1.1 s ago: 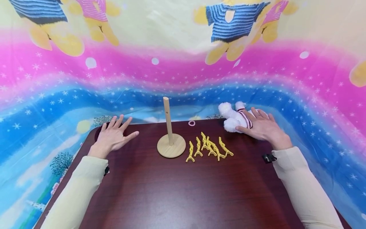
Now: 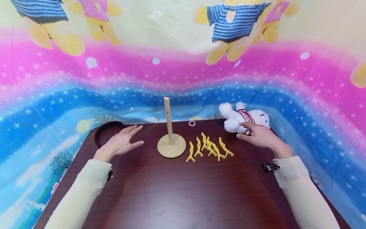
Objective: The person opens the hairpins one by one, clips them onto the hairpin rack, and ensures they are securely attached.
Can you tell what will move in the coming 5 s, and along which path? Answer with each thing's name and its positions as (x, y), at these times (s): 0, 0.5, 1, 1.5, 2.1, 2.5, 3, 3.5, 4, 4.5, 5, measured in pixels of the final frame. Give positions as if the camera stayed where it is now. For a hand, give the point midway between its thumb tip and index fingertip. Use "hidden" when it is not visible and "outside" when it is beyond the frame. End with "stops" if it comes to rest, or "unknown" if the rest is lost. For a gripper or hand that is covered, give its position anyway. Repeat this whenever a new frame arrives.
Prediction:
yellow hair clip: (225, 148) (225, 148) (225, 148) (225, 148) (225, 148) (225, 148) (224, 147) (224, 147) (226, 145) (222, 143) (213, 142)
left hand: (144, 134) (148, 139) (154, 143) (160, 146) (166, 150) (167, 152) (168, 155) unknown
right hand: (241, 129) (237, 138) (234, 144) (232, 149) (230, 152) (231, 155) (231, 156) (232, 155) (232, 151) (229, 148) (221, 146)

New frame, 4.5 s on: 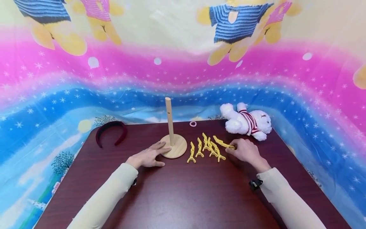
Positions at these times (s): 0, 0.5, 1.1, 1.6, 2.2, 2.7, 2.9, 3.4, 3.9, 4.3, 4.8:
yellow hair clip: (223, 144) (214, 143) (203, 139) (195, 139) (183, 138) (176, 138) stops
right hand: (230, 149) (222, 147) (211, 144) (203, 143) (193, 142) (186, 141) (184, 140) stops

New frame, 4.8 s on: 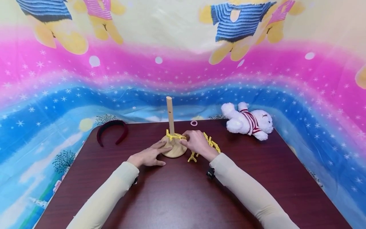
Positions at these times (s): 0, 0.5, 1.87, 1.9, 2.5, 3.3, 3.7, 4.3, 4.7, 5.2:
right hand: (183, 139) (189, 139) (215, 148) (216, 148) (222, 155) (223, 160) (225, 159) (226, 154) (226, 151) (220, 146)

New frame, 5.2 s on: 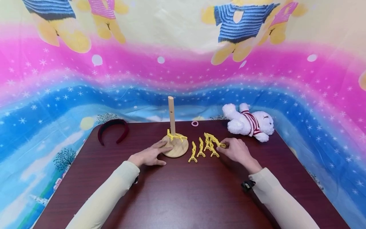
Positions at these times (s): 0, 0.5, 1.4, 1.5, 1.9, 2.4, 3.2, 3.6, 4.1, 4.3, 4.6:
yellow hair clip: (216, 141) (208, 138) (191, 135) (189, 134) (182, 131) (177, 131) (173, 130) stops
right hand: (221, 147) (212, 144) (197, 140) (195, 140) (189, 138) (184, 136) (180, 135) stops

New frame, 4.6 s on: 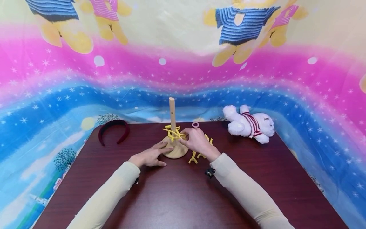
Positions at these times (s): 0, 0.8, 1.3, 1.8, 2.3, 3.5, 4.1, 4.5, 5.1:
right hand: (181, 137) (192, 139) (203, 143) (211, 149) (216, 154) (219, 157) (222, 155) (223, 152) (221, 144)

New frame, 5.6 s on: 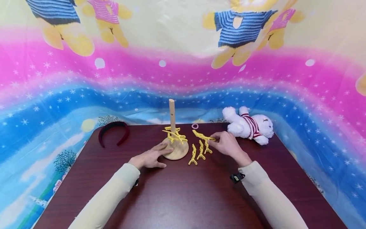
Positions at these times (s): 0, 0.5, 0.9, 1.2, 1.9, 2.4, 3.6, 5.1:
yellow hair clip: (204, 137) (194, 134) (189, 133) (183, 131) (177, 128) stops
right hand: (211, 141) (204, 139) (198, 137) (193, 135) (185, 132) (183, 131) (184, 130) (202, 137)

